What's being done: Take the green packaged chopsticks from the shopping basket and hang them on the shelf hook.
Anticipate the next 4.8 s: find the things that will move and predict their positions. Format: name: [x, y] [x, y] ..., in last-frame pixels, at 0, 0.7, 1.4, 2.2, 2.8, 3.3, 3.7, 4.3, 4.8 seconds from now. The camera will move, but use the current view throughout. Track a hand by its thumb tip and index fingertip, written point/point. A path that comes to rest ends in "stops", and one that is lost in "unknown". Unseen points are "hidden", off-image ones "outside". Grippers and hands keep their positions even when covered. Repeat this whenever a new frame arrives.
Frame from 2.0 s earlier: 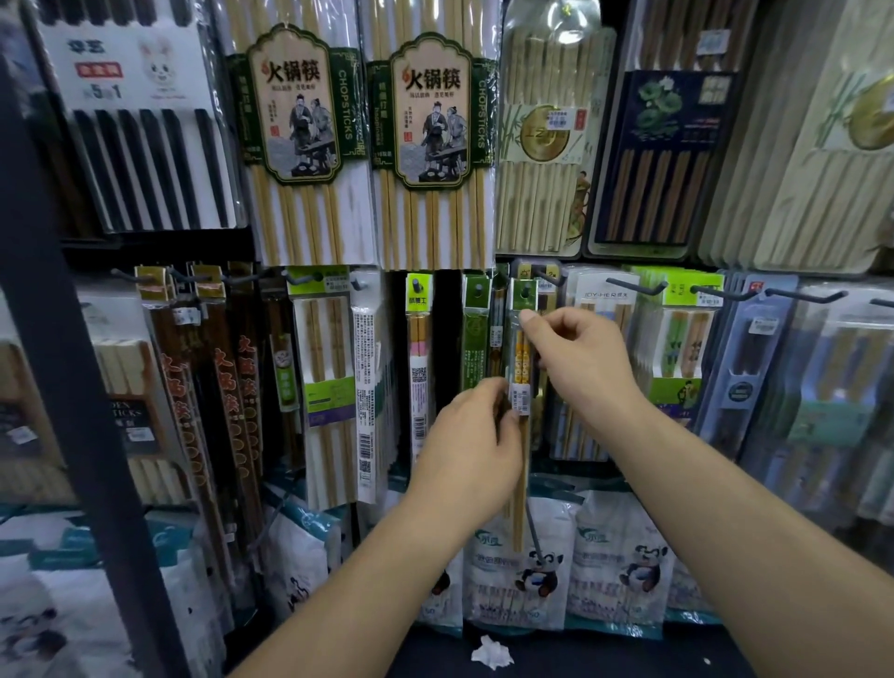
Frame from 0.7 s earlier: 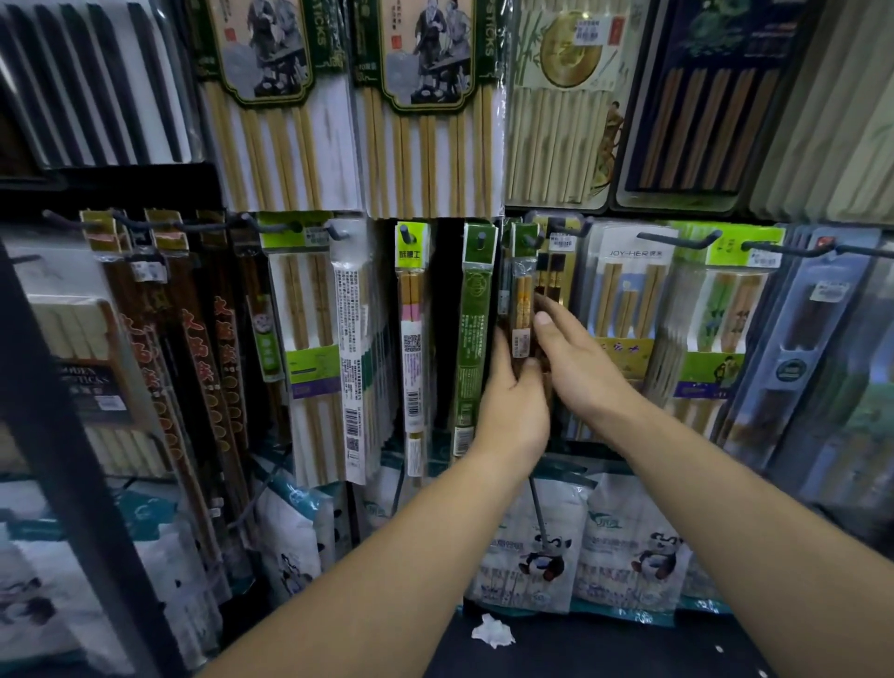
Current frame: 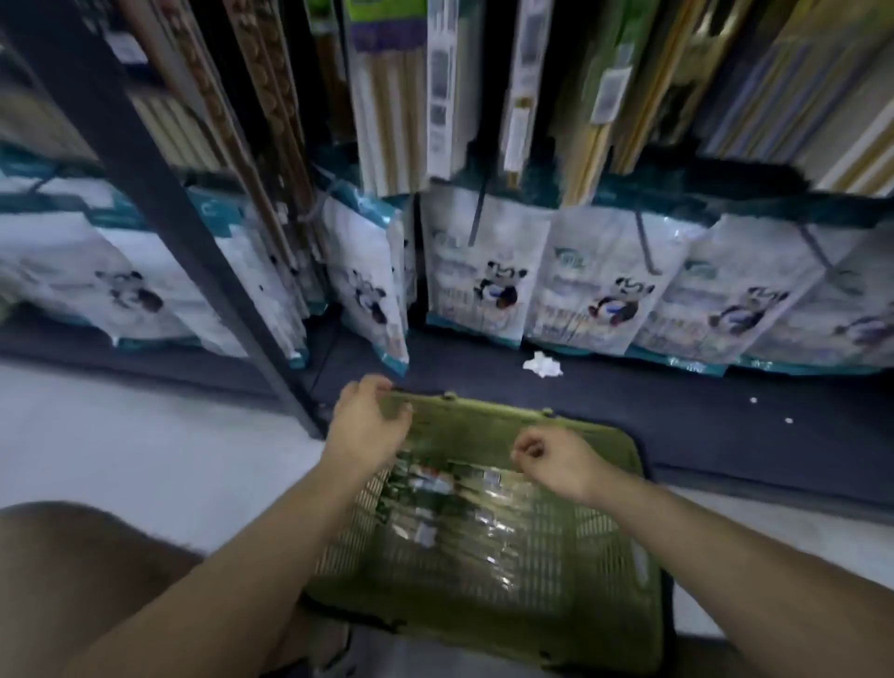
green shopping basket: [489, 531] [485, 498] [484, 508] [493, 512] stops
bunch of green chopstick packs: [447, 538] [447, 538] [446, 517] [363, 469] [337, 465] [341, 459] [361, 466] [399, 432] [466, 401]
left hand: [407, 411]/[390, 393] [359, 451]/[350, 442] [361, 452]/[351, 438] [370, 453]/[381, 462] [351, 435]/[351, 450] [353, 434]/[354, 449] [371, 440]/[375, 451] [408, 398]/[421, 397] [497, 368]/[500, 371]
right hand: [516, 457]/[518, 467] [449, 548]/[456, 509] [463, 519]/[464, 523] [396, 513]/[398, 512] [449, 549]/[454, 497] [465, 534]/[464, 523] [415, 493]/[416, 489] [394, 429]/[424, 400] [511, 268]/[519, 284]

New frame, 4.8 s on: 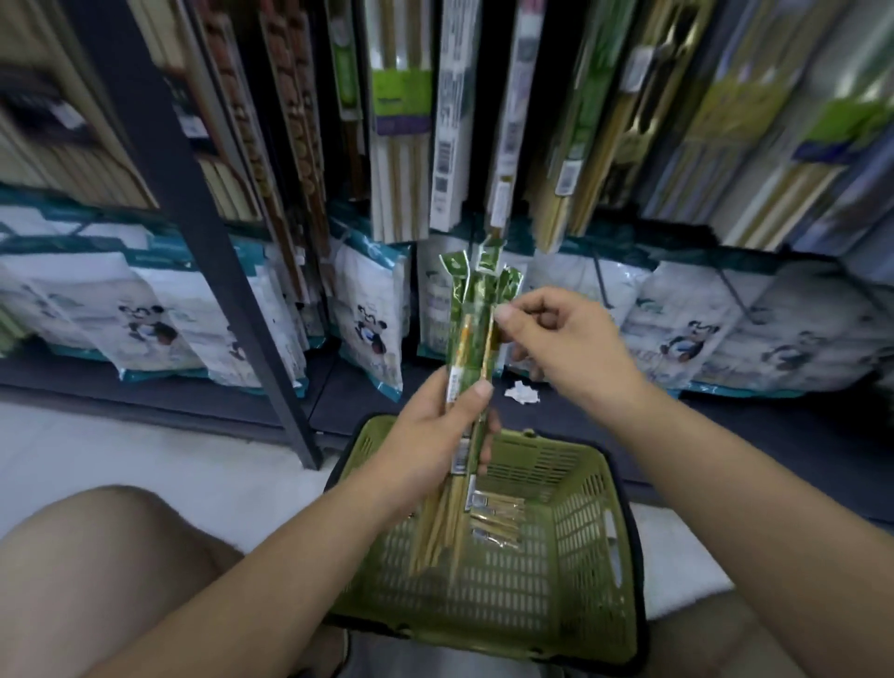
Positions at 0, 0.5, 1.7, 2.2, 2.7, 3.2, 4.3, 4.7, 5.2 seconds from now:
bunch of green chopstick packs: [461, 412] [539, 232] [548, 134] [556, 143] [553, 158] [528, 136] [543, 147] stops
green chopstick pack, orange print: [478, 426] [584, 250] [662, 94] [650, 70] hidden hidden hidden hidden hidden
green chopstick pack, blue print: hidden hidden hidden [613, 111] [609, 115] [670, 66] [675, 1] stops
green chopstick pack: hidden hidden [562, 141] [579, 143] [570, 157] [545, 135] [636, 120] [656, 109] [664, 108]
left hand: [486, 383]/[488, 387] [587, 193]/[583, 177] [580, 102]/[580, 125] [606, 108]/[590, 129] [597, 97]/[586, 129] [557, 100]/[562, 149] [579, 99]/[587, 145] [572, 98]/[581, 139] [581, 97]/[587, 140]
right hand: [494, 308]/[501, 320] [657, 68]/[658, 97] outside outside outside outside outside outside outside

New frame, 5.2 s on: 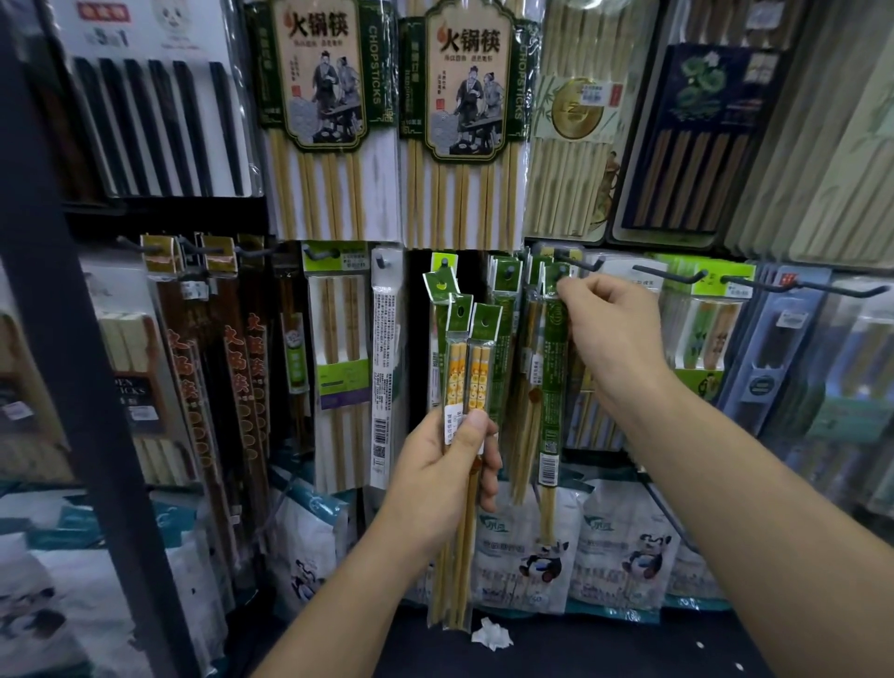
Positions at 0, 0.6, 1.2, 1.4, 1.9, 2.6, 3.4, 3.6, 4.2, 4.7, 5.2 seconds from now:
bunch of green chopstick packs: [458, 447] [461, 457] [453, 450] [453, 452] [467, 447] [471, 437] [518, 415] [531, 406] [542, 418] [540, 418] [534, 390]
green chopstick pack: [552, 403] [532, 394] hidden hidden hidden hidden hidden hidden hidden hidden hidden
green chopstick pack, orange print: [474, 461] [485, 464] [538, 390] [534, 382] [537, 412] hidden hidden hidden hidden hidden hidden
green chopstick pack, orange print: hidden [461, 451] [453, 450] [456, 452] [492, 445] [535, 387] hidden hidden hidden hidden hidden
left hand: [483, 413]/[496, 432] [496, 410]/[502, 420] [482, 408]/[483, 435] [470, 395]/[481, 426] [481, 410]/[492, 416] [474, 413]/[492, 438] [532, 397]/[544, 401] [549, 380]/[560, 371] [553, 390]/[555, 395] [552, 386]/[554, 390] [536, 405]/[524, 419]
right hand: [567, 287]/[573, 323] [518, 316]/[509, 342] [569, 281]/[569, 311] [566, 287]/[563, 316] [533, 312]/[519, 341] [571, 271]/[562, 299] [572, 280]/[565, 311] [601, 260]/[580, 288] [575, 271]/[573, 312] [577, 259]/[587, 313] [559, 284]/[555, 309]

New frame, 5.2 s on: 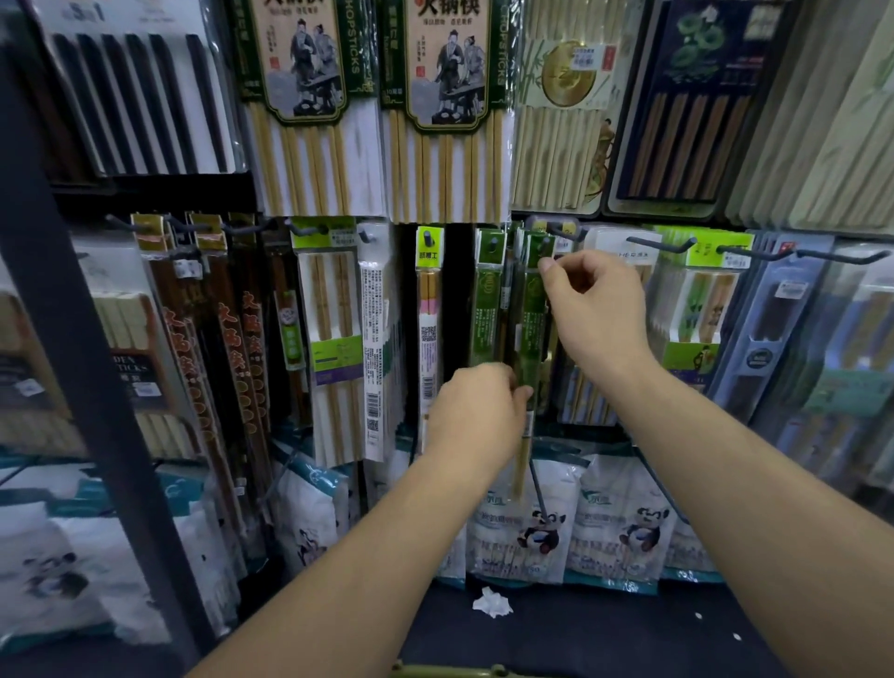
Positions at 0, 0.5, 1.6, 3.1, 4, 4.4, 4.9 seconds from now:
green shopping basket: [454, 672] [454, 672] outside outside stops
left hand: [525, 377]/[514, 391] [369, 623]/[365, 640] outside outside outside outside outside
right hand: [547, 254]/[543, 279] [454, 648]/[463, 674] outside outside outside outside outside

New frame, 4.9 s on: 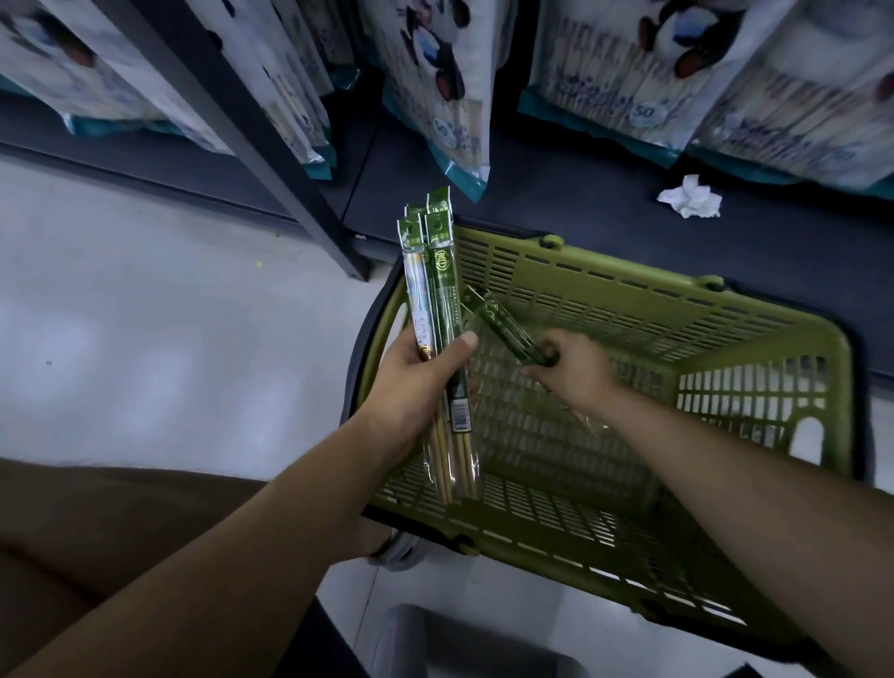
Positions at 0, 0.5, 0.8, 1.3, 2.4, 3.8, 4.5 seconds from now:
bunch of green chopstick packs: [441, 350] [520, 316] [796, 278] hidden hidden hidden hidden
left hand: [469, 339]/[465, 333] [558, 285]/[565, 271] outside unknown
right hand: [522, 370]/[529, 350] [543, 354]/[561, 310] unknown

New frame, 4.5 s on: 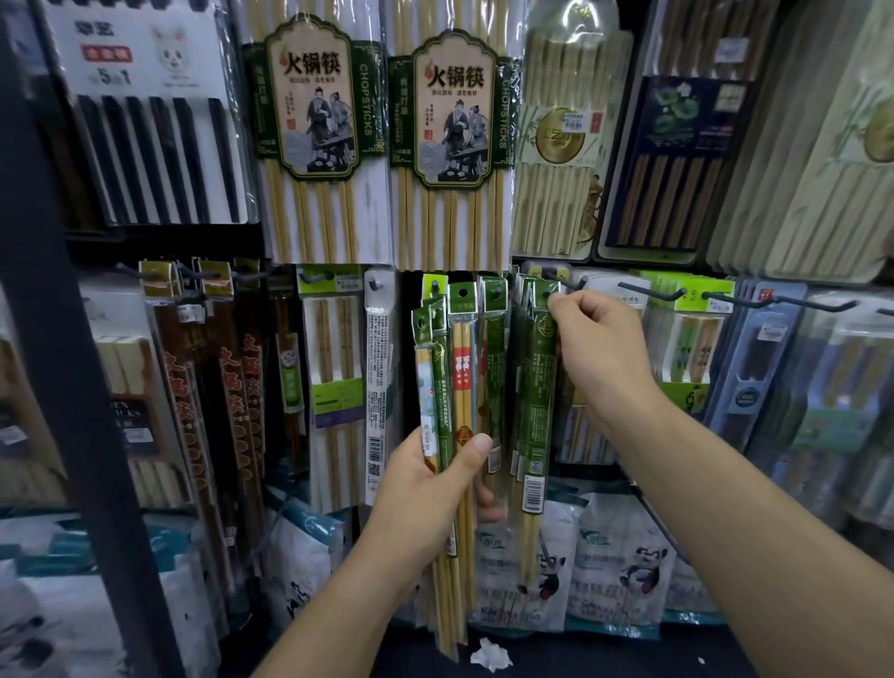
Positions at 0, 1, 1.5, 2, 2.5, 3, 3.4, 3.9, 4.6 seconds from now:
bunch of green chopstick packs: [447, 468] [451, 473] [440, 467] [439, 469] [443, 472] [446, 471] [433, 470] stops
green chopstick pack: [538, 426] [521, 412] [521, 412] [521, 412] hidden hidden hidden hidden hidden
green chopstick pack, red label: [464, 447] [493, 446] [533, 425] [536, 425] [521, 419] [521, 419] hidden hidden hidden
green chopstick pack: hidden hidden hidden [460, 454] [460, 457] [483, 449] [536, 422] [534, 425] [535, 408]
left hand: [487, 436]/[483, 433] [488, 437]/[485, 440] [476, 433]/[474, 442] [478, 433]/[469, 443] [481, 430]/[472, 417] [483, 425]/[483, 426] [465, 425]/[468, 451] [472, 427]/[471, 431] [457, 436]/[462, 433]
right hand: [555, 295]/[558, 333] [523, 310]/[513, 329] [557, 295]/[548, 334] [552, 301]/[549, 336] [525, 325]/[523, 350] [511, 325]/[502, 351] [560, 292]/[555, 328] [558, 303]/[564, 341] [548, 308]/[554, 333]

